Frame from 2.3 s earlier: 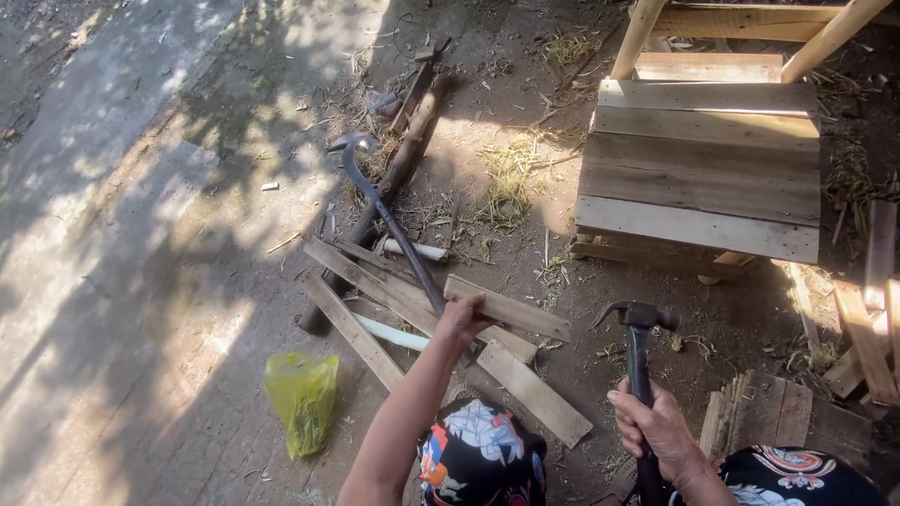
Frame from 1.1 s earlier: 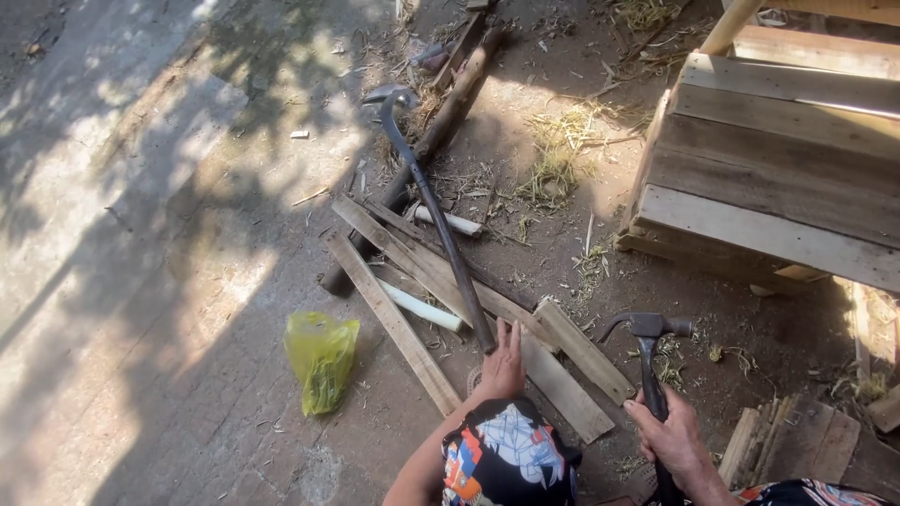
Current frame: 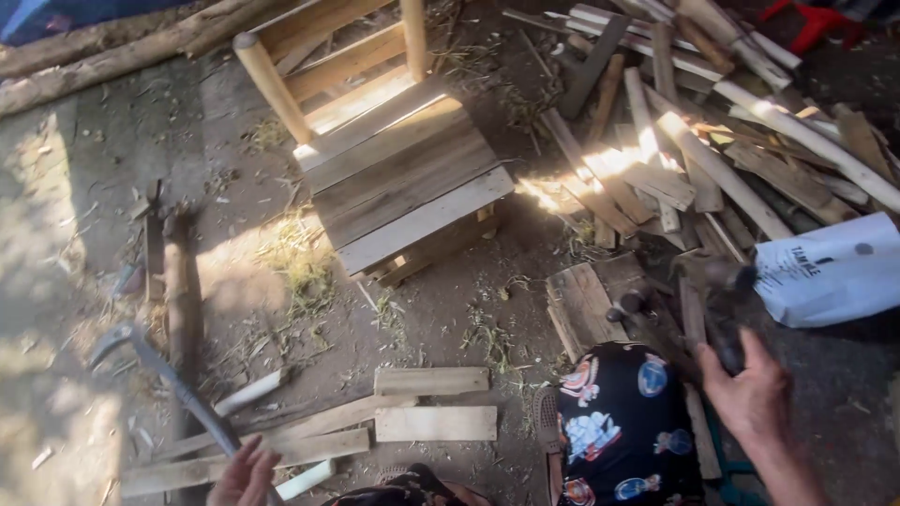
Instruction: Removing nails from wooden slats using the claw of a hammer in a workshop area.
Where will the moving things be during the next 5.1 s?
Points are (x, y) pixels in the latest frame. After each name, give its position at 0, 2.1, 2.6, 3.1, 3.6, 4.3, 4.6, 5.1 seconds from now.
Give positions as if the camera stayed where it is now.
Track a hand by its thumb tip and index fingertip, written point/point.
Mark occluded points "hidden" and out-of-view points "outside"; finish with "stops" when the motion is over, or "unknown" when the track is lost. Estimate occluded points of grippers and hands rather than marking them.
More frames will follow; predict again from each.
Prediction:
claw hammer: (721, 330) (649, 301) stops
bunch of wooden slats: (640, 176) (636, 188) (645, 185) (632, 179) (634, 180) (620, 176) (620, 164) (423, 344)
right hand: (707, 352)/(726, 343) (654, 214)/(662, 209) (677, 217)/(689, 199) (638, 213)/(652, 212) (640, 222)/(657, 217) (651, 222)/(664, 214) (639, 232)/(653, 222) (489, 281)/(460, 284)

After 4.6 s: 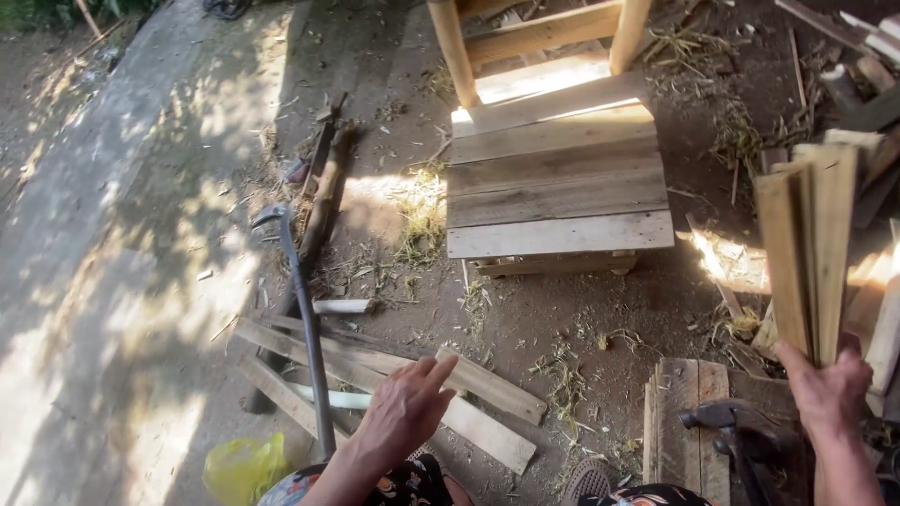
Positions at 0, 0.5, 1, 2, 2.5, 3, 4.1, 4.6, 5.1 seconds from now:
claw hammer: (741, 461) (741, 461) (741, 461) (741, 461) (650, 430) (515, 383) (397, 338) (385, 334) (393, 335)
bunch of wooden slats: (807, 253) (461, 362) (436, 365) (443, 373) (449, 375) (436, 386) stops
wooden slat with nails: hidden hidden hidden (435, 361) (438, 380) (431, 374) (417, 363) stops
left hand: (448, 388)/(454, 356) (357, 364)/(390, 348) (392, 398)/(387, 383) (410, 407)/(407, 406) (427, 421)/(429, 429) (434, 424)/(413, 404) (413, 408)/(399, 383) stops
right hand: (785, 347)/(814, 343) (562, 330)/(529, 320) (492, 344)/(465, 334) (888, 441)/(899, 415) unknown

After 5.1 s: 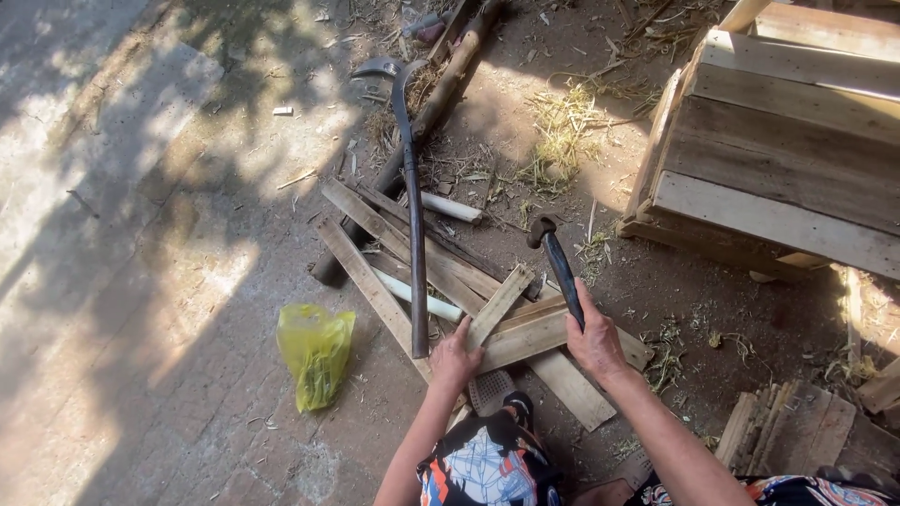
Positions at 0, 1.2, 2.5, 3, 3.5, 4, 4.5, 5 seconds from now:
claw hammer: (565, 278) (557, 292) (597, 326) (596, 349) (610, 333) (614, 317) (620, 328) (595, 350)
wooden slat with nails: (495, 311) (496, 313) (516, 329) (517, 335) (508, 338) (509, 329) (514, 329) (504, 344)
left hand: (481, 350)/(469, 320) (481, 343)/(472, 313) (471, 364)/(485, 333) (482, 361)/(493, 334) (514, 342)/(520, 322) (513, 341)/(520, 315) (514, 342)/(520, 313) (514, 352)/(499, 333)
right hand: (566, 320)/(571, 281) (572, 334)/(567, 295) (593, 343)/(592, 326) (594, 364)/(589, 354) (636, 363)/(644, 362) (657, 353)/(657, 354) (647, 356)/(651, 355) (625, 375)/(628, 368)

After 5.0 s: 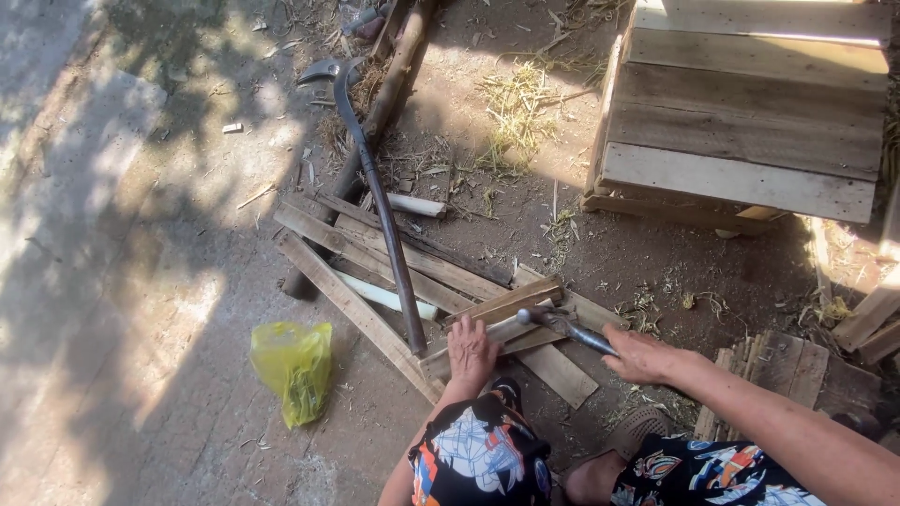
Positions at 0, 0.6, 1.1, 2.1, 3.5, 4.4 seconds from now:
claw hammer: (579, 333) (552, 348) (518, 343) (598, 351) (558, 344) (558, 327)
wooden slat with nails: (489, 339) (487, 330) (488, 326) (491, 324) (464, 350) (459, 320)
left hand: (500, 346)/(483, 328) (483, 355)/(483, 368) (494, 351)/(499, 359) (499, 340)/(476, 323) (505, 347)/(493, 317) (465, 340)/(470, 320)
right hand: (609, 355)/(613, 347) (591, 387)/(590, 382) (543, 381)/(545, 380) (599, 366)/(591, 385) (576, 379)/(579, 383) (568, 368)/(573, 358)

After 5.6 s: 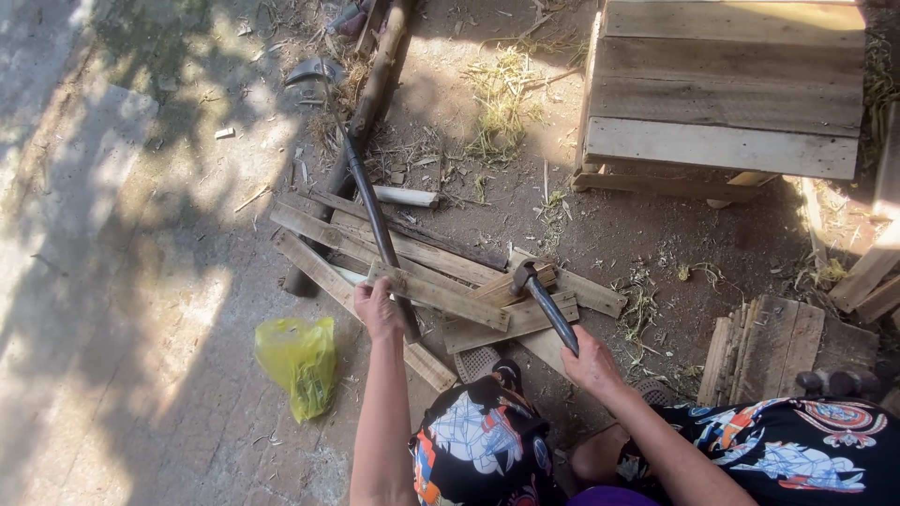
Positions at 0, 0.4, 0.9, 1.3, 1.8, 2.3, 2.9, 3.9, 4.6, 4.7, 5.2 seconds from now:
claw hammer: (551, 312) (586, 319) (622, 321) (639, 336) (640, 345) (631, 360) (631, 337) (598, 353) (648, 334) (657, 328) (670, 260)
wooden slat with nails: (439, 297) (487, 284) (467, 232) (492, 213) (490, 224) (469, 223) (482, 226) (475, 234) (512, 256) (507, 270) (527, 304)
left hand: (392, 275)/(380, 276) (476, 260)/(469, 245) (417, 171)/(414, 153) (435, 111)/(438, 97) (438, 123)/(440, 112) (415, 129)/(419, 116) (419, 136)/(425, 131) (473, 139)/(457, 154) (438, 173)/(462, 130) (431, 203)/(435, 150) (502, 342)/(514, 335)
right hand: (564, 349)/(566, 340) (584, 345)/(569, 344) (616, 362)/(604, 341) (650, 395)/(639, 362) (667, 406)/(660, 392) (668, 418)/(670, 421) (637, 395)/(635, 377) (612, 401)/(611, 391) (619, 374)/(622, 351) (626, 368)/(623, 323) (626, 300)/(640, 279)

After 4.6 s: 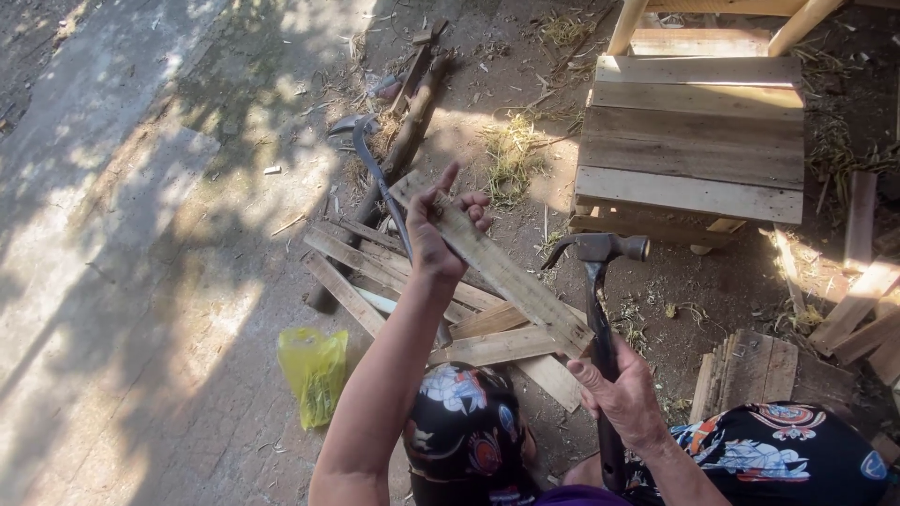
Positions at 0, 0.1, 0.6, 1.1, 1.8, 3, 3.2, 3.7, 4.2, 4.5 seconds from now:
claw hammer: (602, 337) (607, 330) (620, 276) (583, 282) (552, 325) (536, 334) (531, 329) (523, 328) (564, 322) (622, 308)
wooden slat with nails: (491, 264) (485, 274) (502, 308) (497, 313) (497, 304) (487, 304) (486, 305) (487, 307) (478, 298) (498, 300)
left hand: (434, 191)/(456, 163) (427, 215)/(435, 177) (479, 338)/(491, 338) (503, 282)/(509, 274) (488, 262)/(492, 231) (489, 300)/(486, 273) (492, 309)/(482, 276) (488, 312)/(471, 293) (472, 291)/(452, 278) (419, 273)/(414, 283)
right hand: (576, 369)/(581, 353) (580, 362)/(581, 327) (585, 308)/(597, 292) (561, 309)/(561, 298) (552, 348)/(555, 331) (537, 354)/(534, 355) (528, 352)/(525, 347) (518, 354)/(516, 346) (553, 347)/(559, 344) (590, 333)/(607, 321)

